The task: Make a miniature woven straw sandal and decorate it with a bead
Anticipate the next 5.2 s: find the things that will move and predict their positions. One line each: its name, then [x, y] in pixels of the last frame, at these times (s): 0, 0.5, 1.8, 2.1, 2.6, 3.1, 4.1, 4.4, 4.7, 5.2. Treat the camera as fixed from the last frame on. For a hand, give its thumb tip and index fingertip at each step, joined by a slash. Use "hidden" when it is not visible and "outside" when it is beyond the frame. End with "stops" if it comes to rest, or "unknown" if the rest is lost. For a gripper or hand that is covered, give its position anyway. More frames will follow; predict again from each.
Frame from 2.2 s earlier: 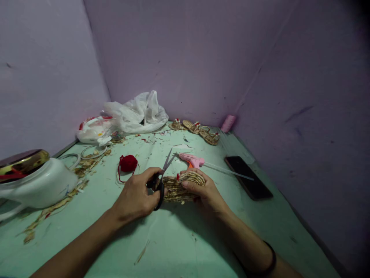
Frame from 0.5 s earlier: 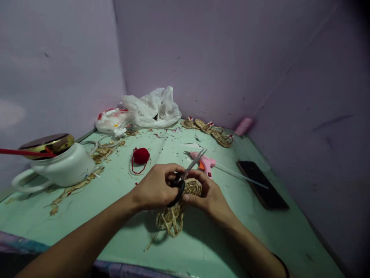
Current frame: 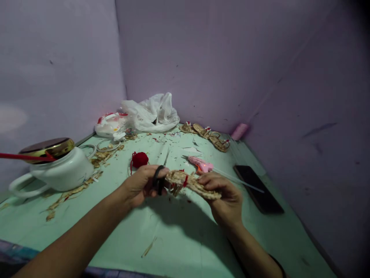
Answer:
black-handled scissors: [160, 176] [158, 167] [175, 198] [174, 196] [171, 195] [171, 197] [156, 177] [155, 177] [159, 183] [172, 195]
miniature woven straw sandal: [191, 185] [183, 172] [199, 182] [199, 181] [196, 183] [196, 183] [192, 185] [191, 186] [191, 184] [194, 182]
left hand: [169, 170]/[168, 172] [167, 172]/[164, 168] [163, 206]/[178, 184] [161, 204]/[176, 183] [157, 202]/[176, 181] [154, 202]/[176, 179] [159, 187]/[159, 171] [158, 188]/[159, 171] [158, 193]/[163, 175] [162, 206]/[177, 181]
right hand: [199, 191]/[206, 191] [195, 184]/[192, 171] [202, 177]/[198, 176] [201, 178]/[196, 177] [200, 179]/[196, 179] [200, 180]/[195, 178] [197, 180]/[191, 178] [195, 180]/[190, 179] [196, 179]/[191, 176] [201, 177]/[193, 176]

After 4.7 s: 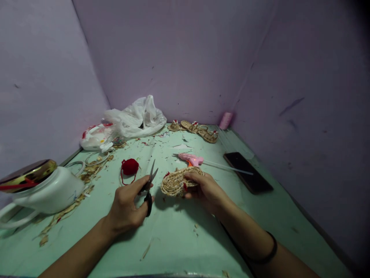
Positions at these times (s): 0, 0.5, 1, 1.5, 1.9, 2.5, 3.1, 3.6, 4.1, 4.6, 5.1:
black-handled scissors: [149, 186] [164, 195] [167, 197] [166, 199] [165, 201] [164, 202] [163, 205] [163, 205] [163, 204] [165, 206] [162, 206]
miniature woven straw sandal: [180, 181] [183, 179] [181, 185] [179, 187] [178, 189] [177, 191] stops
left hand: [149, 196]/[152, 178] [155, 207]/[167, 181] [155, 209]/[168, 185] [152, 211]/[168, 187] [147, 214]/[167, 187] [144, 215]/[168, 188] [142, 220]/[167, 192] [141, 223]/[167, 192] [140, 221]/[169, 190] [140, 223]/[170, 188] [140, 223]/[171, 185]
right hand: [184, 175]/[180, 174] [188, 173]/[181, 173] [187, 178]/[180, 178] [185, 181]/[179, 182] [185, 181]/[178, 182] [183, 184]/[174, 183] [181, 186]/[174, 186] stops

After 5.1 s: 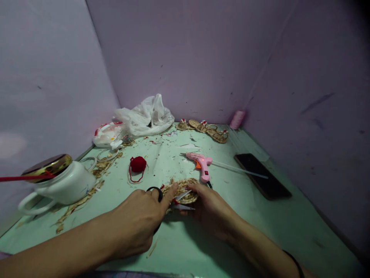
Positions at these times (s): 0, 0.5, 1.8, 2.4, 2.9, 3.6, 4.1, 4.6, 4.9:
black-handled scissors: [168, 205] [167, 207] [158, 183] [157, 176] [159, 171] [149, 162] [151, 162] [152, 163] [155, 165]
miniature woven straw sandal: [182, 192] [180, 195] [180, 190] [177, 201] [172, 178] [170, 170] [173, 172] [172, 172] [177, 174]
left hand: [146, 220]/[178, 185] [146, 223]/[177, 186] [165, 195]/[166, 182] [166, 183]/[165, 175] [170, 173]/[162, 164] [163, 167]/[156, 159] [164, 168]/[159, 159] [165, 169]/[160, 159] [167, 171]/[163, 162]
right hand: [186, 186]/[178, 185] [183, 188]/[175, 188] [189, 173]/[182, 175] [182, 190]/[174, 186] [186, 183]/[185, 180] [187, 192]/[195, 210] [190, 172]/[192, 176] [184, 179]/[182, 184] [186, 179]/[183, 179]

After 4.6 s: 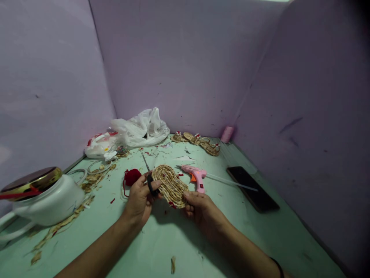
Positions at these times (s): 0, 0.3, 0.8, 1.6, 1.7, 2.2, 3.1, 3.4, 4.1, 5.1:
black-handled scissors: [150, 177] [153, 179] [161, 191] [153, 185] [153, 186] [155, 190] [157, 192] [159, 195] [166, 210] [170, 215]
miniature woven straw sandal: [171, 186] [175, 188] [177, 201] [170, 182] [170, 183] [174, 189] [175, 197] [174, 201] [184, 185] [179, 191]
left hand: [163, 183]/[157, 172] [166, 185]/[161, 175] [170, 201]/[165, 187] [160, 191]/[158, 184] [161, 191]/[158, 184] [162, 193]/[163, 187] [162, 197]/[168, 192] [162, 199]/[168, 195] [157, 219]/[166, 199] [163, 229]/[170, 231]
right hand: [182, 194]/[180, 199] [184, 194]/[181, 193] [188, 193]/[186, 192] [193, 184]/[189, 185] [195, 183]/[191, 183] [201, 184]/[201, 174] [193, 199]/[189, 187] [193, 203]/[183, 196] [197, 194]/[191, 191] [194, 198]/[191, 200]

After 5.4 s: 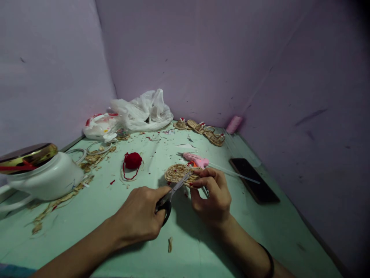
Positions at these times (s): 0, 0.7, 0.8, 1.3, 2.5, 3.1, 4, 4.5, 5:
black-handled scissors: [169, 196] [168, 197] [168, 197] [155, 177] [150, 170] [154, 170] [167, 186] [167, 190] [167, 191]
miniature woven straw sandal: [182, 175] [182, 175] [182, 175] [183, 173] [170, 191] [177, 177] [185, 184] [190, 188] [189, 191]
left hand: [161, 209]/[170, 206] [159, 209]/[169, 201] [158, 211]/[168, 207] [154, 191]/[162, 186] [159, 182]/[158, 165] [168, 178]/[157, 166] [158, 199]/[173, 178] [158, 203]/[171, 178] [158, 206]/[174, 178]
right hand: [196, 184]/[194, 186] [195, 185]/[193, 189] [195, 185]/[193, 188] [198, 182]/[199, 184] [191, 196]/[185, 169] [190, 176]/[187, 173] unknown

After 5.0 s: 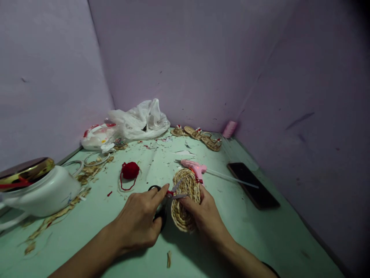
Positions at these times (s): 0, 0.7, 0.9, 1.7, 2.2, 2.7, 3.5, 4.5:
black-handled scissors: [165, 201] [164, 202] [163, 198] [163, 198] [162, 199] [162, 200] [163, 201] [159, 191]
left hand: [156, 217]/[171, 187] [156, 220]/[174, 197] [156, 207]/[169, 195] [153, 211]/[165, 186] [149, 214]/[166, 189] [149, 217]/[167, 190] [151, 218]/[167, 190] [148, 204]/[162, 183]
right hand: [178, 195]/[181, 185] [178, 196]/[183, 185] [181, 192]/[184, 182] [182, 193]/[184, 181] [180, 196]/[183, 185] [179, 199]/[182, 186] [178, 200]/[180, 188] [188, 193]/[183, 184]

